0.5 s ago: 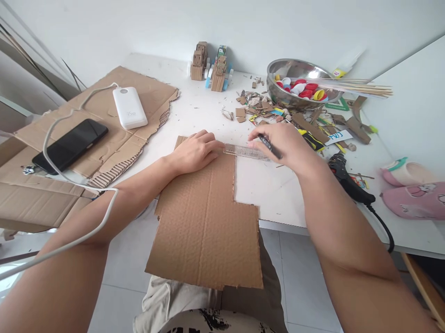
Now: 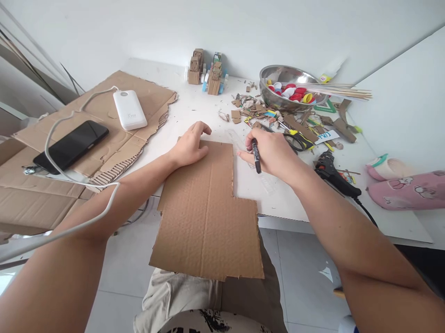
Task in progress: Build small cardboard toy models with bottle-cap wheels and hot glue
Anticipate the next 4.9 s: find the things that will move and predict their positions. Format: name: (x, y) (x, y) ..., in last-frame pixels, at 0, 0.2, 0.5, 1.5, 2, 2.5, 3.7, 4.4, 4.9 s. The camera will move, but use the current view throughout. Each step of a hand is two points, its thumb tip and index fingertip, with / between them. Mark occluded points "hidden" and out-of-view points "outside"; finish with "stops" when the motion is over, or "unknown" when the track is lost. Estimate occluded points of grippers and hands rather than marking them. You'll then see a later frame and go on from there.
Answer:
clear plastic ruler: (250, 162) (231, 169) (215, 171) (211, 172) (210, 171) (209, 172) (209, 172) (213, 173) (213, 173)
black marker pen: (256, 154) (233, 149) (238, 154) (247, 180) (246, 181) (245, 181) (246, 180) (254, 138) (251, 141)
left hand: (201, 148)/(207, 138) (200, 145)/(206, 135) (208, 146)/(211, 141) (216, 168)/(215, 144) (213, 164)/(215, 143) (214, 166)/(218, 146) (213, 166)/(217, 144) stops
right hand: (239, 155)/(247, 147) (215, 152)/(225, 147) (214, 154)/(225, 148) (220, 191)/(233, 172) (220, 189)/(231, 171) (218, 192)/(229, 171) (219, 190)/(232, 171) (220, 141)/(229, 139) (220, 147)/(229, 142)

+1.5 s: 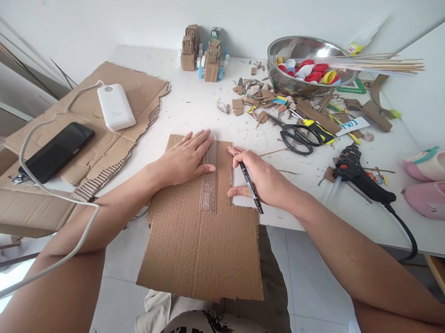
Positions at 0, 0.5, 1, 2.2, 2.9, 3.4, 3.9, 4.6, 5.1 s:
notched brown cardboard sheet: (200, 218) (198, 216) (197, 217) (198, 215) (203, 213) (203, 212) (203, 211) stops
black marker pen: (249, 182) (249, 184) (249, 184) (250, 184) (254, 136) (251, 139) (249, 139) (250, 183) (250, 190)
right hand: (219, 194)/(233, 173) (219, 191)/(231, 172) (216, 196)/(228, 172) (217, 193)/(231, 172) (218, 137)/(228, 135) (219, 144)/(229, 138) (218, 143)/(228, 137) (215, 181)/(225, 177) (210, 185)/(225, 182)

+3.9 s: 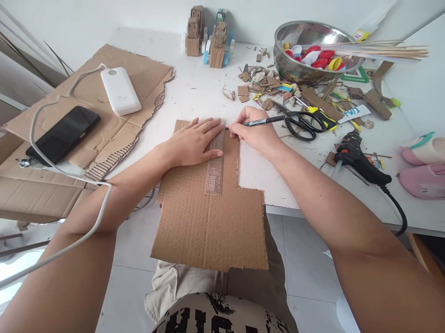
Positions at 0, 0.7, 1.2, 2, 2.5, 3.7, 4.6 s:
notched brown cardboard sheet: (208, 197) (209, 195) (209, 195) (207, 194) (210, 198) (212, 43) outside
clear plastic ruler: (216, 159) (217, 158) (217, 158) (215, 147) (216, 140) (257, 102) hidden
black marker pen: (257, 122) (259, 164) (259, 170) (227, 199) (222, 188) (284, 110) (258, 123)
black scissors: (299, 122) (299, 122) (299, 122) (299, 122) (299, 122) (299, 122) (289, 119)
left hand: (218, 152)/(225, 125) (218, 152)/(225, 125) (218, 151)/(225, 125) (211, 133)/(213, 117) (209, 130)/(210, 116) (153, 76)/(152, 81) (228, 65)/(211, 74)
right hand: (223, 131)/(234, 124) (221, 166)/(232, 162) (217, 170)/(232, 166) (208, 178)/(203, 177) (206, 171)/(210, 164) (274, 108)/(257, 100) (281, 127)/(300, 124)

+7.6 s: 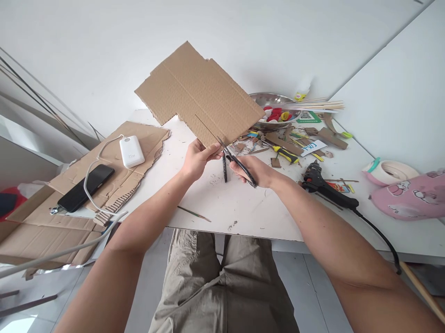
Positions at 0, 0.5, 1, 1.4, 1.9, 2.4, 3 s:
notched brown cardboard sheet: (198, 95) (192, 84) (198, 91) (195, 80) (196, 85) stops
left hand: (225, 145)/(214, 146) (223, 136)/(212, 143) (223, 135)/(219, 147) (223, 133)/(217, 147) (215, 131)/(209, 141) (215, 130)/(210, 140) (212, 129)/(206, 139)
right hand: (224, 161)/(238, 172) (213, 163)/(242, 171) (219, 161)/(239, 171) (217, 159)/(240, 173) (218, 162)/(239, 175) (223, 160)/(238, 174) (214, 163)/(236, 177)

